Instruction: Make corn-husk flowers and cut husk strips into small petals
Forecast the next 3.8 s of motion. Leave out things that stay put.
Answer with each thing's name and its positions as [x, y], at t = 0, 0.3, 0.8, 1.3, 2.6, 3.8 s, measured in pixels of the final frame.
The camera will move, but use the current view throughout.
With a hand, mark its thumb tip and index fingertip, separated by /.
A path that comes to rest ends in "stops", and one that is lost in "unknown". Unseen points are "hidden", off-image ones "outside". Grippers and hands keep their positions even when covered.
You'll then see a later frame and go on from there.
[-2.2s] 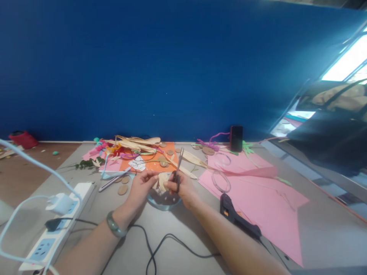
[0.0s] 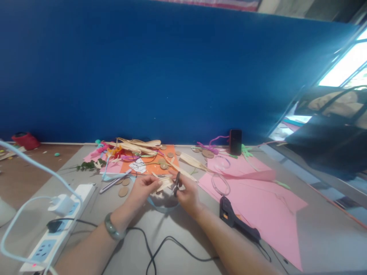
black-handled scissors: [177, 180] [183, 170] [185, 168] [179, 173] [176, 176] [174, 184]
pale corn-husk piece: [165, 183] [164, 183] [167, 186] [167, 192] [166, 193] [158, 183]
right hand: [173, 183]/[170, 179] [170, 176]/[172, 180] [172, 179]/[176, 179] [167, 184]/[172, 183] [166, 185]/[169, 186] [174, 200]/[183, 192]

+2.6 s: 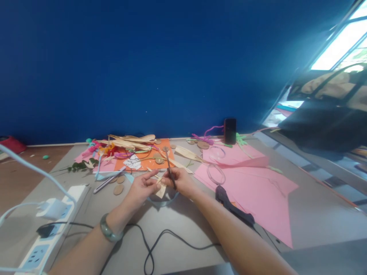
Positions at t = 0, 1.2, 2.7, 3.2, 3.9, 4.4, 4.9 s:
black-handled scissors: [170, 170] [169, 178] [170, 180] [170, 180] [176, 166] [184, 157] [190, 156]
pale corn-husk piece: [161, 187] [152, 178] [154, 182] [152, 184] [163, 178] [169, 166] [174, 161]
left hand: [163, 185]/[159, 169] [151, 173]/[150, 171] [155, 178]/[151, 177] [154, 178]/[152, 177] [154, 176]/[153, 174] [155, 179]/[153, 175] [154, 187]/[155, 182]
right hand: [160, 180]/[164, 180] [169, 193]/[178, 185] [172, 193]/[185, 189] [170, 191]/[183, 190] [171, 175]/[172, 176] [178, 165]/[177, 168] [181, 162]/[180, 164]

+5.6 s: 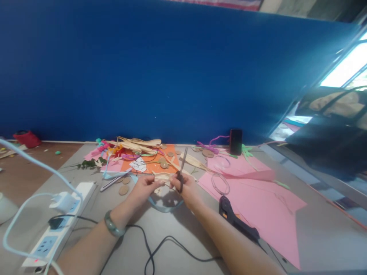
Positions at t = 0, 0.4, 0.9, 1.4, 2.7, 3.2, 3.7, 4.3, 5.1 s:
black-handled scissors: [181, 170] [175, 174] [166, 187] [166, 187] [166, 189] stops
pale corn-husk piece: [163, 179] [160, 183] [151, 175] [153, 177] [153, 177] [154, 177] [153, 178] [156, 181] [158, 183]
left hand: [164, 183]/[164, 186] [161, 179]/[157, 181] [152, 169]/[147, 172] [155, 173]/[150, 175] [155, 172]/[150, 175] [155, 173]/[149, 176] [156, 173]/[150, 175] [158, 178]/[154, 179] [158, 180]/[153, 182]
right hand: [169, 178]/[172, 184] [165, 182]/[169, 186] [162, 197]/[173, 197] [158, 197]/[169, 203] [158, 196]/[170, 204] [159, 195]/[173, 205] [161, 194]/[174, 205] [161, 195]/[174, 206] [161, 195]/[172, 207]

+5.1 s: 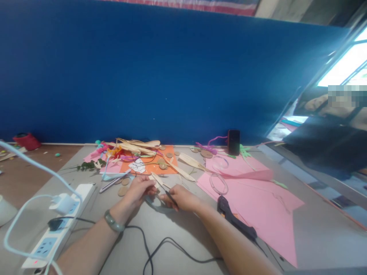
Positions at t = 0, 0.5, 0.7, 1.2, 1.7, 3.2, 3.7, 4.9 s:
black-handled scissors: [166, 192] [170, 181] [171, 178] [170, 178] [165, 182] [178, 170] [181, 167] [175, 174]
pale corn-husk piece: [157, 183] [154, 182] [156, 182] [156, 181] [156, 182] [155, 179] [152, 176] [161, 184]
left hand: [157, 181]/[152, 183] [150, 173]/[147, 176] [151, 175]/[149, 178] [152, 184]/[153, 181] [150, 186]/[153, 181] [153, 181]/[153, 177] [152, 177]/[150, 175] [162, 184]/[156, 184]
right hand: [160, 195]/[170, 208] [165, 186]/[174, 196] [168, 185]/[172, 189] [168, 187]/[170, 188] [167, 189]/[166, 186] [179, 177]/[177, 174] [180, 176]/[180, 176] [164, 185]/[169, 183]

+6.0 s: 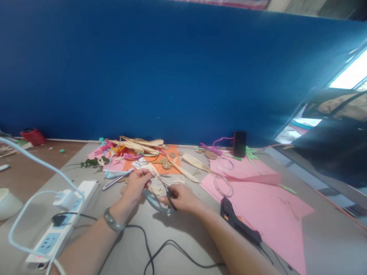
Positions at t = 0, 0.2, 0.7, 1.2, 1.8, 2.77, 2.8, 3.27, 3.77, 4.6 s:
black-handled scissors: [167, 189] [167, 190] [168, 191] [168, 191] [169, 191] [170, 192] [170, 192] [170, 192] [173, 186] [176, 180]
pale corn-husk piece: [154, 173] [156, 174] [157, 174] [156, 174] [157, 176] [158, 179] stops
left hand: [155, 173]/[151, 176] [158, 174]/[154, 178] [158, 174]/[155, 177] [157, 174]/[156, 178] [159, 175]/[156, 180] [160, 180]/[159, 184] [161, 180]/[159, 184] [162, 182]/[160, 186] [156, 185]/[157, 184] [155, 184]/[155, 183]
right hand: [161, 200]/[171, 201] [161, 199]/[169, 203] [160, 197]/[170, 206] [161, 196]/[171, 206] [162, 196]/[173, 205] [162, 194]/[173, 206] [162, 195]/[173, 206] [163, 195]/[174, 207] [165, 188]/[177, 201] [170, 182]/[177, 193]

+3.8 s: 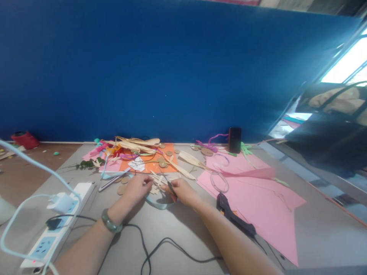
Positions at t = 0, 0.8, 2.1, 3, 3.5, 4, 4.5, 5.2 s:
black-handled scissors: [170, 184] [172, 178] [174, 174] [175, 173] [165, 187] stops
pale corn-husk piece: [157, 180] [156, 180] [160, 182] [161, 181] [148, 170] [151, 172] stops
left hand: [153, 184]/[154, 183] [151, 183]/[152, 182] [160, 180]/[159, 183] [162, 183]/[157, 184] [149, 170]/[145, 172] [152, 174]/[148, 175] stops
right hand: [162, 186]/[174, 198] [166, 180]/[173, 191] [160, 185]/[168, 182] [162, 183]/[169, 182] [158, 196]/[169, 196] [156, 196]/[168, 199] [156, 196]/[167, 203] [158, 196]/[171, 202]

